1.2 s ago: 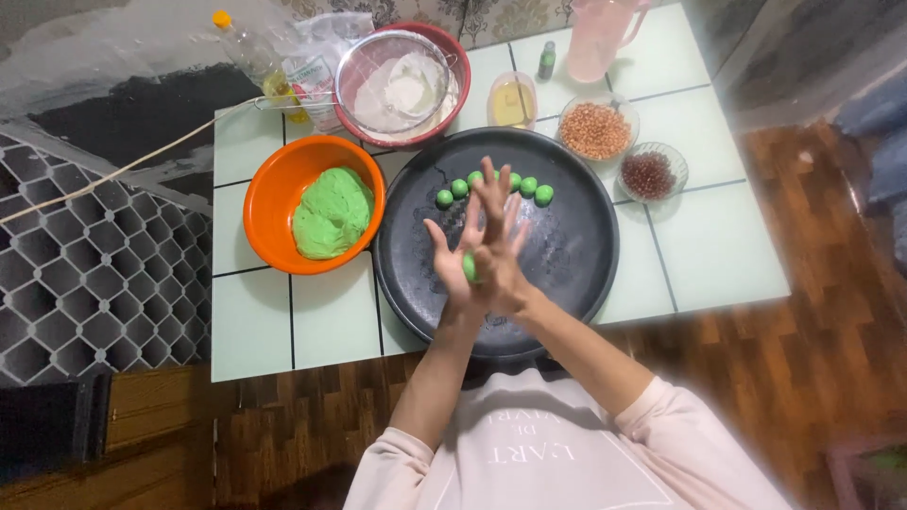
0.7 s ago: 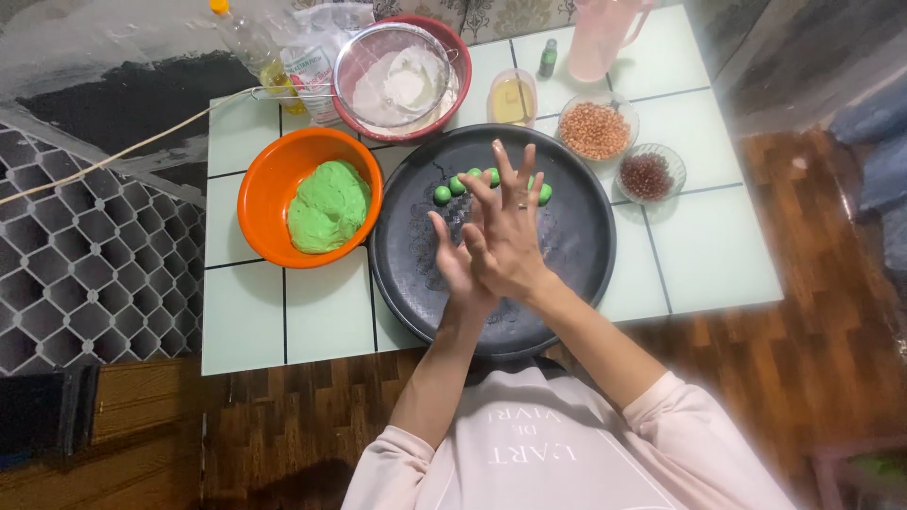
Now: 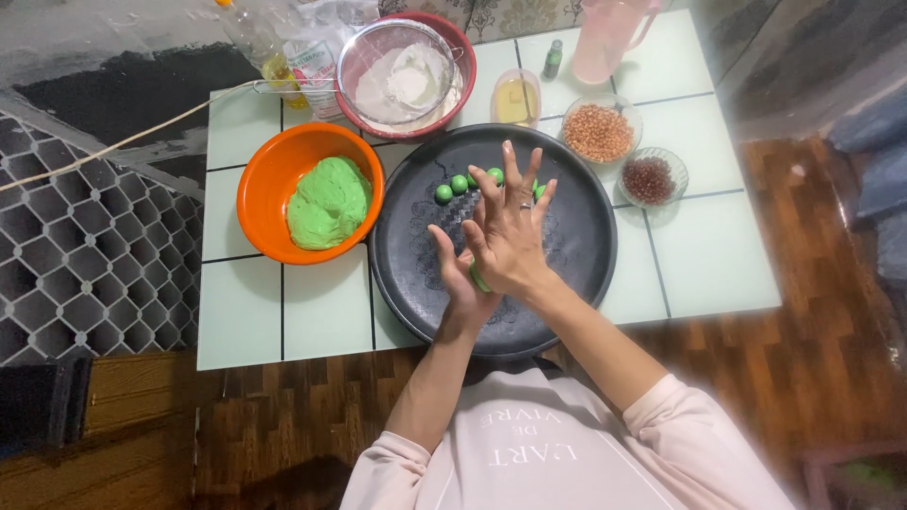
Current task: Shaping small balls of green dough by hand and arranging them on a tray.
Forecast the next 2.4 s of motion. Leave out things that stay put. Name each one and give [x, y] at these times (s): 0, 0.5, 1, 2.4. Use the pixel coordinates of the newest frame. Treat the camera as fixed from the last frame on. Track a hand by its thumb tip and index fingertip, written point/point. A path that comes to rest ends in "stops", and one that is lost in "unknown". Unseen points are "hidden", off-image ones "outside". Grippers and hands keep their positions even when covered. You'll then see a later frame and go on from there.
small piece of green dough: [479, 279] [476, 269] [472, 280] [453, 261]
left hand: [415, 224]/[493, 190] [407, 221]/[480, 186] [411, 227]/[485, 190] [390, 220]/[447, 175]
right hand: [460, 223]/[468, 166] [455, 207]/[463, 154] [454, 212]/[456, 165] [465, 244]/[451, 215]

